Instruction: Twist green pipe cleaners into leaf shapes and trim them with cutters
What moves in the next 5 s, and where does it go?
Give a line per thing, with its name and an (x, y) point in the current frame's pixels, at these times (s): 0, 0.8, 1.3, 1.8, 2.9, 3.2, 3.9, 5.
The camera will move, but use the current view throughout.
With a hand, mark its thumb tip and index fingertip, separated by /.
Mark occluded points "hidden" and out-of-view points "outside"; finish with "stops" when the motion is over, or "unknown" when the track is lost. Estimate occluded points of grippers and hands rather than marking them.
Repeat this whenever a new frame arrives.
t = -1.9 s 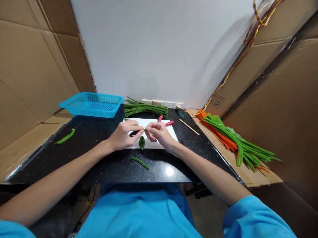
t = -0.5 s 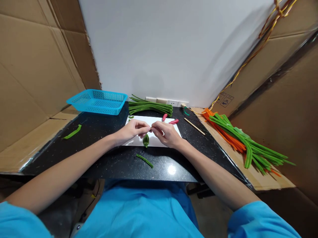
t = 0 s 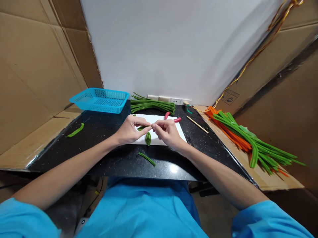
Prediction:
green pipe cleaner leaf: (146, 127) (148, 123) (149, 121) (150, 118) (149, 122) (150, 126) (153, 127) (152, 122)
left hand: (153, 129)/(154, 130) (153, 123)/(152, 127) (153, 122)/(151, 121) (148, 117)/(147, 113) (151, 118)/(150, 121) (154, 124)/(149, 126) (156, 126)/(147, 128) (157, 123)/(152, 123)
right hand: (150, 124)/(153, 133) (154, 120)/(156, 128) (155, 119)/(158, 127) (152, 120)/(155, 129) (149, 124)/(153, 131) (149, 123)/(155, 132) (150, 123)/(155, 132) (152, 121)/(152, 124)

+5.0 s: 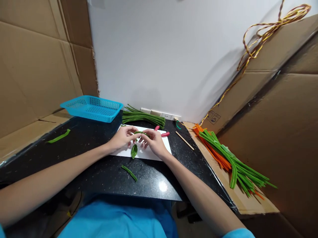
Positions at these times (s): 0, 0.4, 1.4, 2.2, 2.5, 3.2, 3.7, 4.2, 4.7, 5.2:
green pipe cleaner leaf: (140, 134) (141, 136) (138, 132) (136, 132) (136, 133) (139, 132) (138, 131) (136, 137) (135, 140) (137, 136)
left hand: (144, 135)/(139, 134) (144, 134)/(139, 134) (141, 132)/(134, 129) (143, 135)/(139, 128) (142, 135)/(142, 132) (141, 134)/(141, 134) (141, 132)/(139, 133) (143, 139)/(138, 143) (138, 140)/(139, 143) (144, 136)/(141, 140)
right hand: (139, 133)/(140, 136) (139, 137)/(142, 141) (136, 140)/(138, 136) (138, 134)/(140, 140) (138, 134)/(140, 138) (140, 134)/(141, 136) (143, 134)/(141, 135) (141, 139)/(143, 144) (139, 136)/(146, 144) (142, 133)/(144, 139)

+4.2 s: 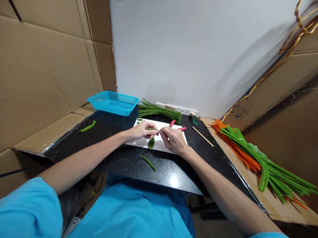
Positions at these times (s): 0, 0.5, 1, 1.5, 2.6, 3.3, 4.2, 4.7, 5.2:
green pipe cleaner leaf: (155, 130) (154, 132) (156, 129) (160, 125) (157, 124) (159, 126) (159, 132) (159, 131) (160, 127)
left hand: (162, 132)/(157, 136) (157, 133)/(157, 136) (162, 129)/(160, 133) (159, 121)/(160, 127) (161, 126)/(158, 128) (160, 122)/(157, 126) (163, 127)/(158, 131) (161, 126)/(157, 130) (161, 124)/(158, 128)
right hand: (159, 132)/(161, 137) (159, 128)/(165, 138) (162, 126)/(162, 132) (164, 127)/(165, 128) (159, 128)/(159, 131) (161, 128)/(162, 132) (160, 137)/(161, 138) (158, 138)/(159, 140) (160, 130)/(159, 133)

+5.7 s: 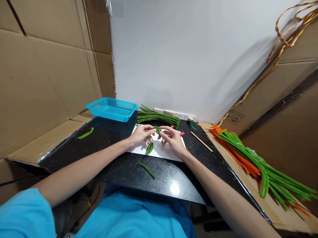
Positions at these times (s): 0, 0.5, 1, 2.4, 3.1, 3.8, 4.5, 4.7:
right hand: (159, 132)/(157, 129) (158, 133)/(155, 130) (159, 134)/(156, 129) (158, 135)/(156, 131) (157, 135)/(158, 138) (158, 137)/(160, 139) (158, 136)/(159, 134) (159, 135)/(159, 136)

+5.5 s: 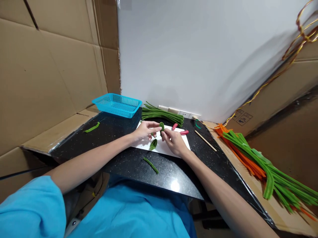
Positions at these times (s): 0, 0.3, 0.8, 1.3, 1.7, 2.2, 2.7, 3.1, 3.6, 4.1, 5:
green pipe cleaner leaf: (162, 128) (162, 128) (161, 129) (162, 127) (162, 127) (161, 128) (162, 125) (162, 124) (160, 126) (158, 130) (156, 131)
left hand: (164, 129)/(162, 128) (164, 130)/(162, 130) (164, 131)/(160, 131) (163, 128)/(162, 129) (163, 126)/(162, 125) (164, 131)/(160, 131) (161, 124)/(160, 126) (153, 117)/(155, 119) (156, 120)/(154, 126) (161, 128)/(159, 130) (160, 132)/(161, 133)
right hand: (162, 132)/(163, 139) (161, 133)/(163, 140) (160, 133)/(163, 141) (161, 131)/(162, 139) (162, 130)/(163, 139) (160, 133)/(162, 142) (163, 128)/(163, 132) (165, 127)/(164, 128) (163, 129)/(164, 128) (160, 131)/(161, 130) (159, 131)/(163, 138)

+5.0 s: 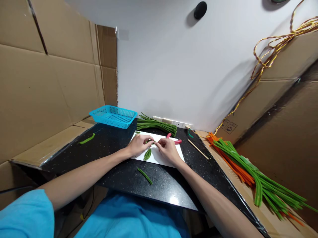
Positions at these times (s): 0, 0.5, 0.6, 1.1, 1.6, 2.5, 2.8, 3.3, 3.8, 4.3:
left hand: (153, 141)/(154, 142) (154, 140)/(155, 140) (155, 140)/(154, 143) (153, 138)/(148, 144) (153, 136)/(150, 142) (153, 139)/(154, 135) (153, 132)/(150, 139) (153, 132)/(150, 138) (156, 140)/(154, 141) (156, 137)/(153, 140)
right hand: (152, 141)/(156, 148) (155, 138)/(159, 148) (155, 138)/(160, 148) (159, 136)/(161, 145) (159, 135)/(162, 145) (161, 134)/(160, 145) (161, 134)/(159, 143) (156, 138)/(157, 141) stops

